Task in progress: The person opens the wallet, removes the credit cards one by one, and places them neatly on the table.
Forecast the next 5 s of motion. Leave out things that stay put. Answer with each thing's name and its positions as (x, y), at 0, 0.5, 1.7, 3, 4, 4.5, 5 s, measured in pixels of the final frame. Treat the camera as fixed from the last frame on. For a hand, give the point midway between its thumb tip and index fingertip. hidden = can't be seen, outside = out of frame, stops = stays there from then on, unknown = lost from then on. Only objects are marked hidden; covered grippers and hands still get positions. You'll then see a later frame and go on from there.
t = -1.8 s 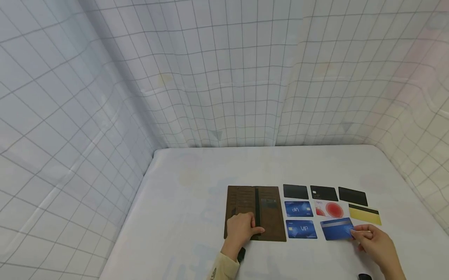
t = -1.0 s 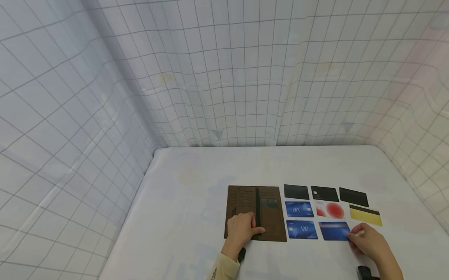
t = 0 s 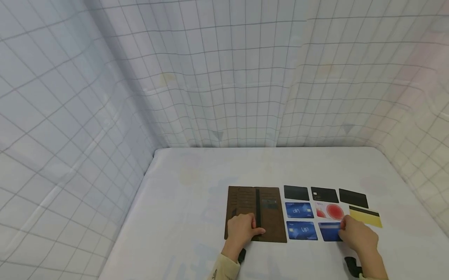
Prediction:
right hand: (331, 230) (278, 209) (265, 201) (264, 199) (263, 193) (261, 196) (262, 191)

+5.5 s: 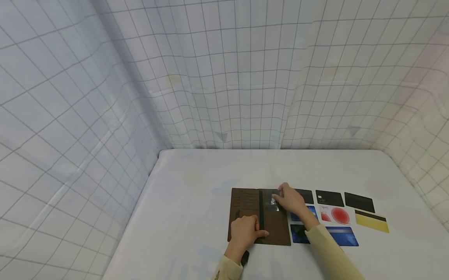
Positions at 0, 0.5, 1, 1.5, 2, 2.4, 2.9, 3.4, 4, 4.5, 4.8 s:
black VIP card: (274, 198) (274, 198) (274, 197) (274, 198) (274, 197) (275, 197) (275, 197) (278, 193) (280, 193) (283, 194) (287, 196)
right hand: (269, 193) (270, 195) (270, 195) (270, 195) (270, 195) (270, 195) (271, 193) (275, 189) (283, 192) (286, 196) (291, 201)

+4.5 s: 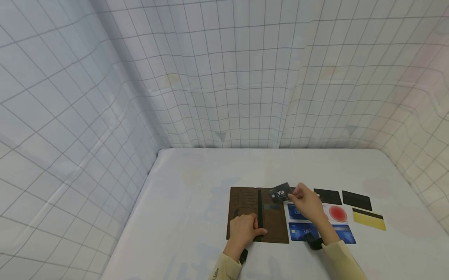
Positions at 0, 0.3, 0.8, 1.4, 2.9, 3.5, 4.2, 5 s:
black VIP card: (281, 192) (285, 194) (339, 210) (382, 243) hidden (379, 244) stops
right hand: (284, 195) (289, 199) (344, 216) (387, 249) unknown

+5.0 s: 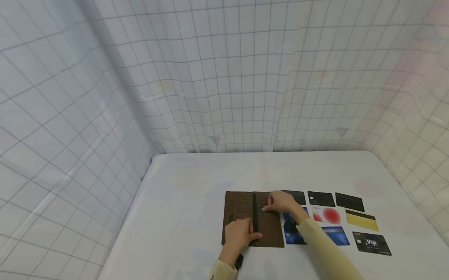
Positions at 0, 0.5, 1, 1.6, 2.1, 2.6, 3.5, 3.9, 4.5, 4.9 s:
plain dark gray card: (268, 211) (268, 212) (268, 212) (268, 211) (267, 210) (268, 209) (270, 205) (270, 204) (272, 202) (273, 201)
right hand: (260, 208) (260, 210) (260, 211) (259, 211) (259, 208) (259, 203) (260, 200) (263, 198) (269, 195) (274, 196)

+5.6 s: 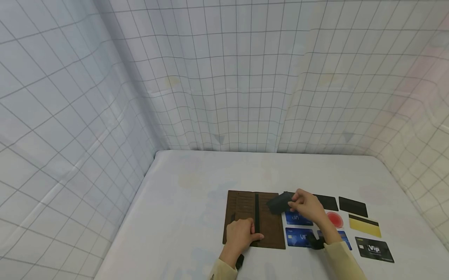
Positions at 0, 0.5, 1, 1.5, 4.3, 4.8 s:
plain dark gray card: (281, 203) (282, 203) (284, 200) (291, 206) hidden hidden
right hand: (284, 202) (285, 202) (288, 201) (297, 209) unknown

